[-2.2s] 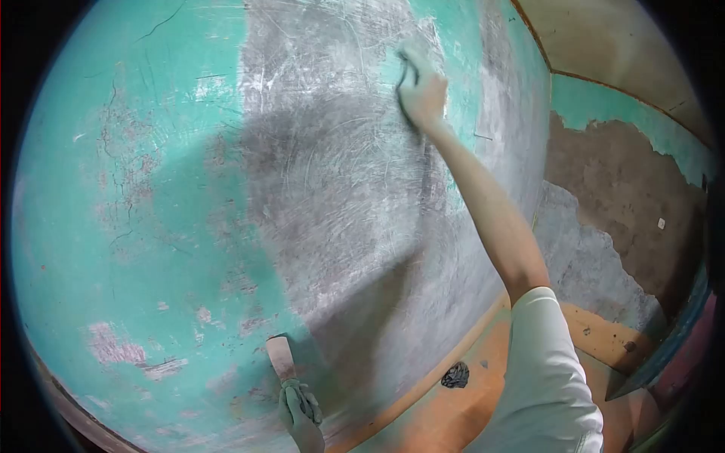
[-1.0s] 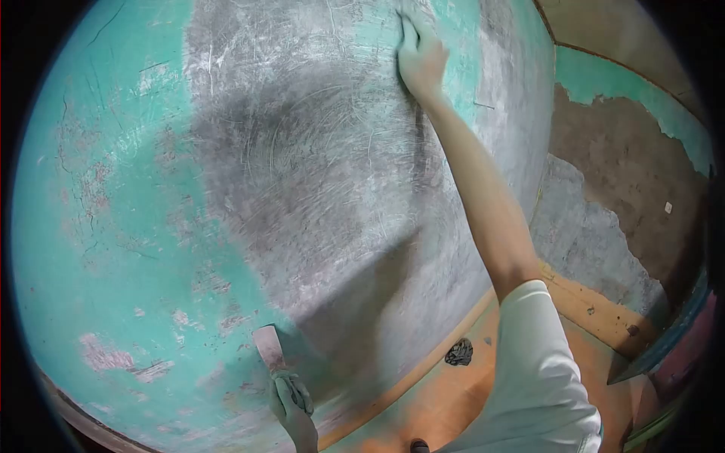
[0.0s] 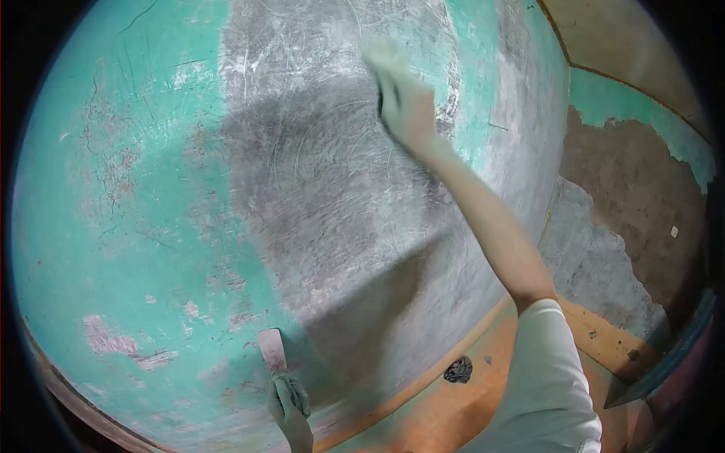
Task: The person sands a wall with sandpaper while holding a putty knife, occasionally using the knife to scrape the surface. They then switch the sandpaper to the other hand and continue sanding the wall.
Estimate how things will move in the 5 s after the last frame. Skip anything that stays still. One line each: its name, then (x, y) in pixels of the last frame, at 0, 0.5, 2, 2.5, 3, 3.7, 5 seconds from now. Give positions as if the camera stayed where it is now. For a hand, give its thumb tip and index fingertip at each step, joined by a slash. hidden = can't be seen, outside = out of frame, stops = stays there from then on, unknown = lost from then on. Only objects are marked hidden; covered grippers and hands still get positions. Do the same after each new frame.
putty knife with metal blade: (276, 364) (279, 364) (285, 362) (298, 358) (302, 357) (303, 360) (290, 354)
piece of sandpaper: (379, 54) (405, 87) hidden (444, 85) (438, 94) hidden (392, 79)
left hand: (277, 381)/(293, 382) (279, 381)/(296, 382) (287, 379)/(303, 378) (301, 374)/(315, 374) (306, 373)/(321, 373) (308, 378)/(322, 376) (291, 373)/(306, 373)
right hand: (387, 76)/(377, 64) (407, 103)/(397, 82) (443, 58)/(437, 42) (444, 93)/(438, 70) (441, 104)/(437, 84) (452, 63)/(448, 43) (401, 105)/(382, 85)

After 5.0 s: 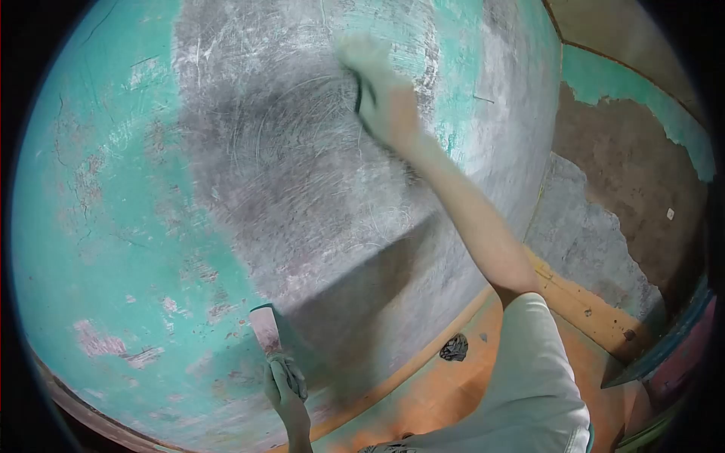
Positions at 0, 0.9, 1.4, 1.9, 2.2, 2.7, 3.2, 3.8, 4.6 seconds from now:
putty knife with metal blade: (271, 343) (260, 363) (268, 364) (281, 357) (282, 350) (289, 347) (287, 361) (280, 365) (315, 343)
piece of sandpaper: (358, 51) (346, 13) (347, 17) (349, 22) (350, 24) hidden hidden hidden (424, 56)
left hand: (273, 363)/(288, 363) (261, 381)/(275, 382) (269, 379)/(283, 381) (282, 372)/(297, 373) (285, 367)/(300, 367) (291, 365)/(307, 365) (286, 377)/(302, 377) (282, 382)/(297, 381) (316, 360)/(330, 358)
right hand: (369, 78)/(348, 58) (357, 30)/(336, 15) (380, 6)/outside (387, 18)/outside (359, 39)/(343, 18) (366, 25)/(351, 9) (380, 9)/outside (417, 63)/(414, 45) (427, 66)/(424, 48)

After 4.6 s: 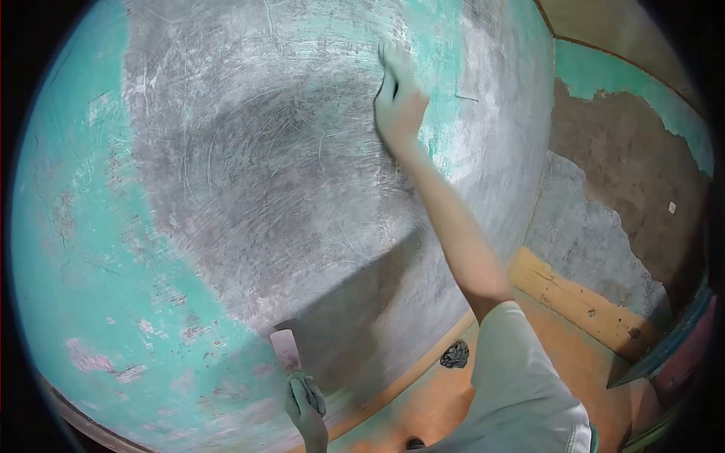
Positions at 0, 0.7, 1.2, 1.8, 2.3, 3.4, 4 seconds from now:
putty knife with metal blade: (291, 364) (273, 353) (272, 353) (258, 374) (241, 388) (251, 391) (276, 374)
piece of sandpaper: (389, 54) hidden hidden hidden hidden hidden (336, 90)
left hand: (293, 381)/(307, 379) (277, 371)/(290, 369) (277, 373)/(291, 371) (261, 391)/(275, 391) (242, 405)/(256, 405) (253, 407)/(266, 408) (277, 390)/(291, 391)
right hand: (393, 65)/(387, 46) (365, 14)/outside (361, 10)/outside (371, 34)/(368, 17) (344, 53)/(338, 32) (367, 99)/(364, 73) (345, 102)/(332, 75)

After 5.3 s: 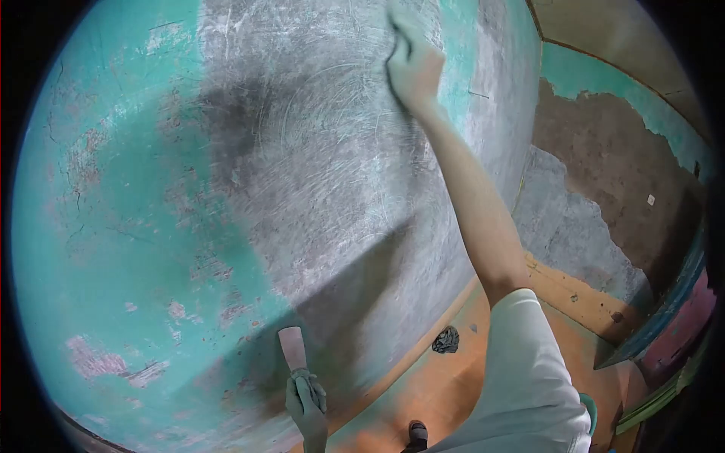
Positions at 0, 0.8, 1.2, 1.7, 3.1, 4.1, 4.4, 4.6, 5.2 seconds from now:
putty knife with metal blade: (297, 362) (282, 377) (285, 389) (363, 389) (474, 372) (458, 365) (472, 334) (475, 327) (465, 306)
piece of sandpaper: hidden hidden hidden (390, 379) (449, 390) (451, 381) (460, 363) (434, 334) (443, 30)
left hand: (297, 378)/(312, 379) (285, 393)/(299, 392) (288, 405)/(303, 404) (363, 404)/(371, 404) (460, 402)/(452, 390) (465, 389)/(454, 371) (463, 366)/(461, 353) (435, 337)/(429, 325) (434, 36)/(454, 15)
right hand: (404, 35)/(395, 18) (419, 43)/(415, 25) (426, 90)/(425, 63) (399, 371)/(392, 366) (475, 370)/(472, 371) (451, 377)/(451, 370) (468, 343)/(467, 340) (472, 329)/(470, 329) (466, 309)/(465, 309)

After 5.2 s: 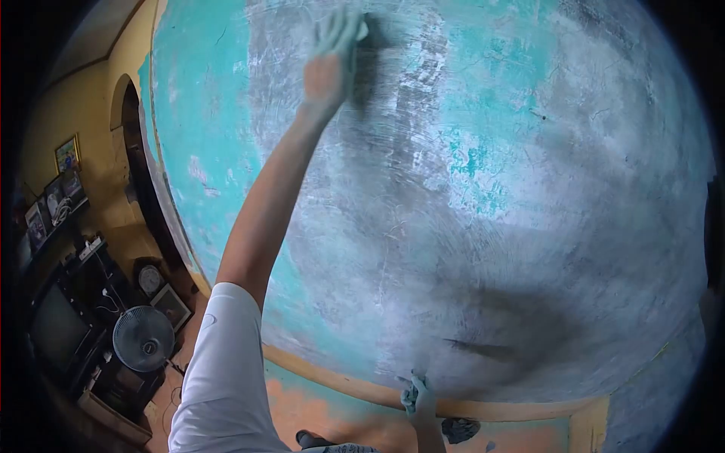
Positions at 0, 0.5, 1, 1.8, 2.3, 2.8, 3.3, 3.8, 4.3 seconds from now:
putty knife with metal blade: (417, 376) (434, 378) (448, 354) (453, 336) (471, 308) (477, 315) (473, 319) (475, 322) (468, 323)
piece of sandpaper: (353, 28) (384, 23) (390, 25) (410, 68) (417, 83) (416, 95) (410, 75) (408, 69) (414, 59)
left hand: (348, 38)/(355, 9) (391, 26)/(378, 2) (401, 30)/(387, 8) (418, 84)/(416, 55) (423, 97)/(421, 67) (421, 111)/(418, 81) (406, 95)/(413, 61) (412, 84)/(415, 52) (415, 71)/(418, 38)
right hand: (415, 378)/(414, 378) (436, 379)/(435, 378) (450, 361)/(446, 358) (458, 342)/(449, 340) (471, 320)/(470, 307) (477, 327)/(477, 315) (474, 329)/(470, 322) (474, 331)/(472, 323) (467, 334)/(467, 326)

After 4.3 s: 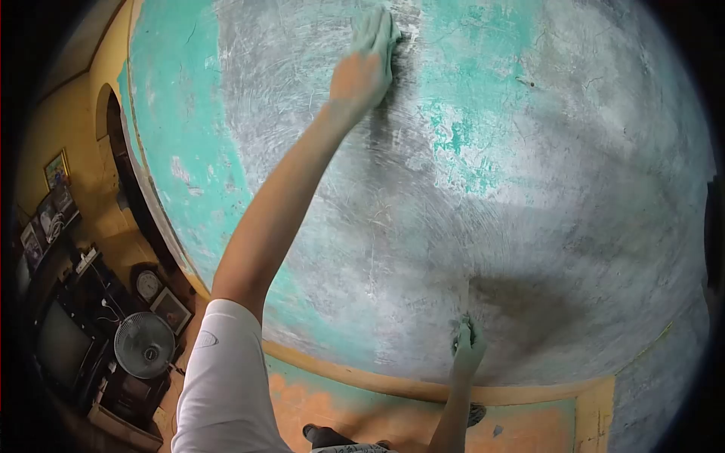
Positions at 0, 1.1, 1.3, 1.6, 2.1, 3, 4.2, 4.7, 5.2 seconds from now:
putty knife with metal blade: (464, 310) (472, 316) (473, 321) (476, 317) (475, 320) (470, 323) (476, 330) (464, 327) (438, 334)
piece of sandpaper: (384, 32) (389, 23) (393, 51) (392, 4) (401, 18) (412, 11) (415, 25) (382, 11) (377, 10)
left hand: (386, 44)/(387, 10) (396, 28)/(381, 1) (390, 69)/(395, 34) (396, 14)/outside (403, 32)/(405, 1) (417, 20)/outside (418, 43)/(414, 10) (387, 20)/outside (381, 24)/outside
right hand: (464, 322)/(463, 313) (471, 329)/(469, 318) (472, 334)/(469, 327) (477, 331)/(473, 326) (476, 337)/(470, 334) (471, 334)/(464, 333) (478, 342)/(472, 340) (466, 339)/(460, 335) (435, 347)/(435, 339)

